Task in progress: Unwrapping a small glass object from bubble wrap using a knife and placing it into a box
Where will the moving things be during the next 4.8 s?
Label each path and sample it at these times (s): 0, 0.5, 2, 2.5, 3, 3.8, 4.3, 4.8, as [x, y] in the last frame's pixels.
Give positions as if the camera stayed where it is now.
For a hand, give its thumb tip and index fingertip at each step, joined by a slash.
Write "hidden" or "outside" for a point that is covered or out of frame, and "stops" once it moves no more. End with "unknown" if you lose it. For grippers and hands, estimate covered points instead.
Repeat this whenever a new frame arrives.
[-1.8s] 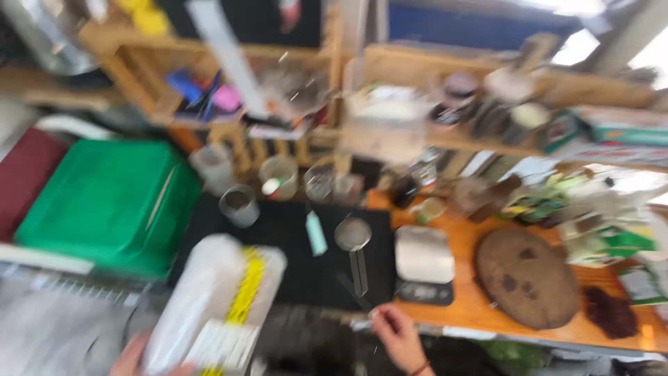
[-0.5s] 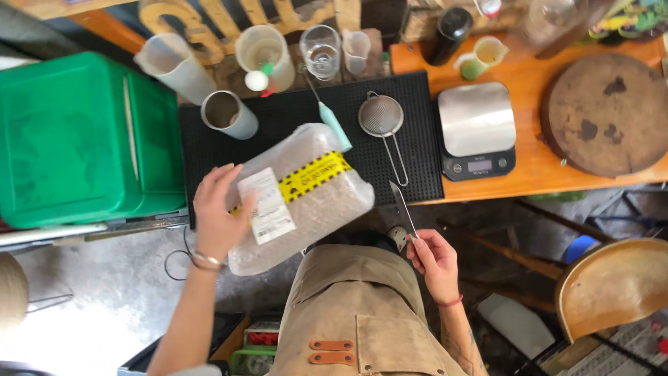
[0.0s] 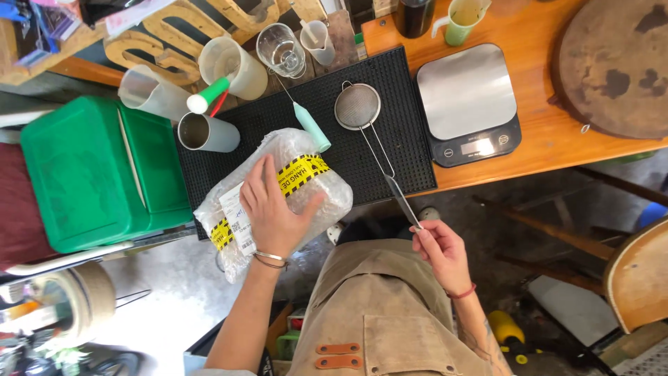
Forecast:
knife with pink handle: [411, 216] [418, 222] [391, 225] [392, 201] [372, 198] [334, 181] [337, 182] [340, 182]
left hand: [329, 196]/[272, 158] [306, 186]/[287, 172] [295, 225]/[286, 192] [316, 208]/[287, 161] [311, 205]/[287, 175] [305, 216]/[290, 189] [293, 223]/[287, 188] [308, 212]/[292, 172]
right hand: [422, 231]/[412, 228] [428, 235]/[416, 234] [404, 235]/[389, 219] [403, 216]/[397, 204] [378, 213]/[374, 200] [322, 206]/[327, 194] [328, 203]/[328, 196] [325, 205]/[332, 197]

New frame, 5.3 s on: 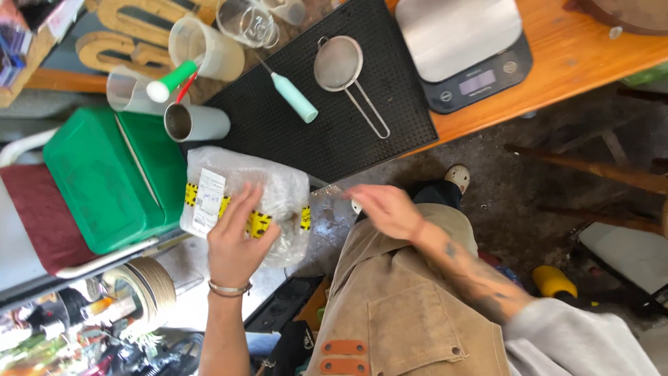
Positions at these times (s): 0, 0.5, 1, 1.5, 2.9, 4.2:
bubble-wrapped parcel with yellow tape: [246, 204] [238, 209] [233, 197] [236, 207] [225, 214] [137, 271]
knife with pink handle: [340, 190] [343, 225] [383, 184] [365, 235] [314, 133] [314, 133]
left hand: [270, 223]/[263, 191] [288, 240]/[279, 226] [285, 235]/[276, 215] [294, 242]/[280, 226] [280, 233]/[277, 208] [142, 276]/[105, 263]
right hand: [349, 199]/[346, 201] [347, 231]/[352, 220] [391, 201]/[393, 194] [373, 245]/[377, 239] [303, 226]/[298, 189] [171, 262]/[127, 219]

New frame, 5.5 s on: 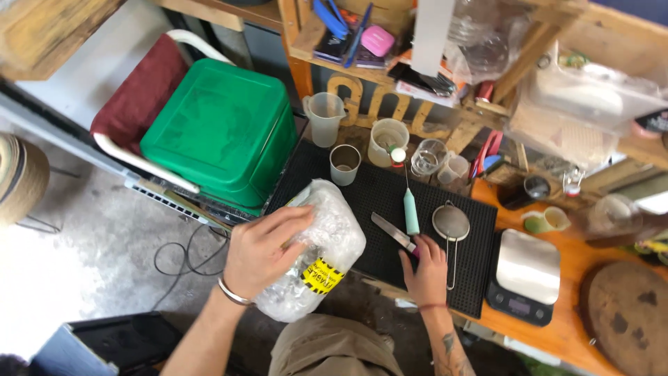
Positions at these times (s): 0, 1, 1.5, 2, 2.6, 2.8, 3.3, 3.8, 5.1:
bubble-wrapped parcel with yellow tape: [309, 251] [295, 252] [284, 255] [278, 249] [274, 250] [279, 244] [296, 247] [290, 250] [291, 251]
knife with pink handle: [405, 242] [478, 254] [383, 227] [346, 232] [370, 224] [375, 214] [405, 221] [372, 254] [360, 255]
left hand: [302, 233]/[312, 220] [294, 228]/[305, 213] [299, 236]/[310, 222] [291, 233]/[297, 234] [279, 237]/[291, 240] [282, 236]/[292, 239] [304, 238]/[310, 236] [295, 240]/[297, 234] [304, 240]/[315, 228]
right hand: [401, 253]/[413, 235] [539, 210]/[506, 220] [486, 160]/[455, 198] [435, 172]/[412, 213] [432, 163]/[423, 201] [442, 161]/[424, 205] [490, 224]/[476, 202] [325, 270]/[365, 241] [319, 260]/[331, 243]

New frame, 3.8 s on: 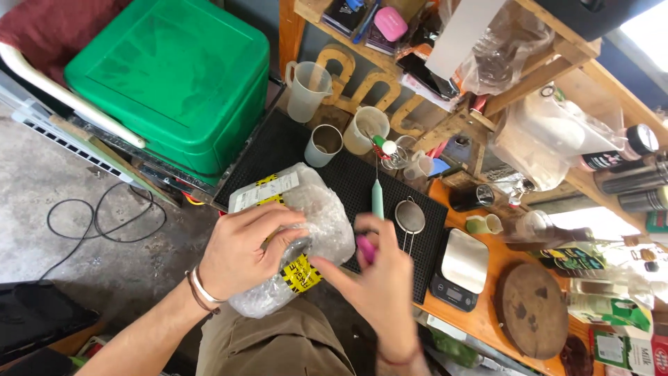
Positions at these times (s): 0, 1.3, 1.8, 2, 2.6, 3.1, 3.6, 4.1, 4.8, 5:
bubble-wrapped parcel with yellow tape: [290, 238] [283, 237] [284, 248] [281, 245] [273, 246] [274, 258] [263, 256] [273, 265] [267, 264] [266, 258]
knife with pink handle: [367, 249] [357, 251] [364, 288] [357, 289] [311, 314] [320, 333] [342, 321] [303, 306] [358, 199] [335, 181]
left hand: [296, 228]/[301, 222] [299, 227]/[312, 216] [274, 300]/[266, 304] [265, 309]/[244, 313] [253, 311]/[230, 295] [269, 327]/[236, 327] [203, 273]/[175, 272] [263, 314]/[268, 277] [274, 283]/[241, 287] [279, 264]/[245, 277]
right hand: [316, 261]/[358, 234] [311, 249]/[327, 233] [307, 318]/[299, 278] [299, 305]/[294, 288] [295, 322]/[297, 291] [304, 330]/[317, 329] [315, 323]/[335, 325] [274, 318]/[303, 299] [334, 242]/[329, 214] [261, 322]/[311, 291]

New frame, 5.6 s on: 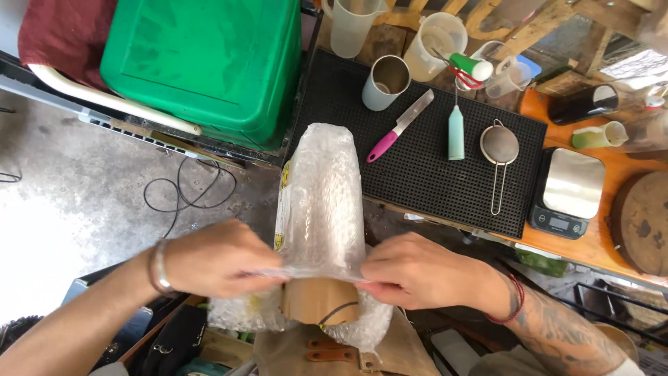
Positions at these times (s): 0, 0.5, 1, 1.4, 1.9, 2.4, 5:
bubble-wrapped parcel with yellow tape: [319, 232] [316, 222] [330, 230] [364, 215] [365, 229] [354, 236] [401, 179]
left hand: [279, 267]/[276, 279] [279, 266]/[258, 260] [342, 254]/[309, 255] [340, 342]/outside [354, 355]/[326, 366] [308, 274]/[268, 272] [381, 229]/[378, 205]
right hand: [361, 282]/[385, 288] [366, 267]/[374, 261] [350, 262]/[387, 259] [441, 331]/[475, 356] [437, 305]/[480, 336] [425, 277]/[457, 276] [417, 247]/[394, 234]

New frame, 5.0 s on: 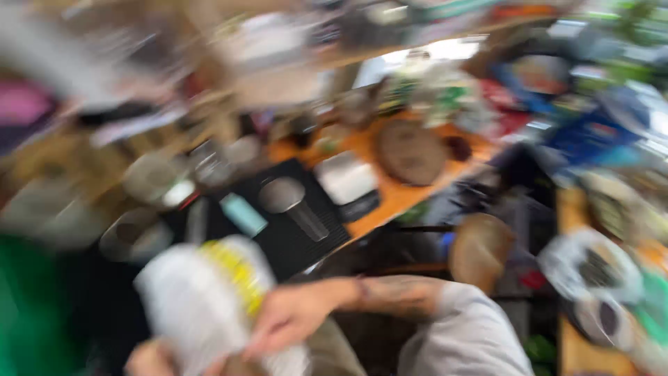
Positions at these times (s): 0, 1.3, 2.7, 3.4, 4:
bubble-wrapped parcel with yellow tape: [214, 308] [233, 371] [228, 375] [225, 357] [231, 345]
left hand: [236, 361]/[217, 344] outside [196, 357]/outside [212, 290]/[187, 316] [204, 256]/[172, 281]
right hand: [267, 351]/[245, 357] [282, 319]/[314, 308] [257, 329]/[285, 319] outside outside

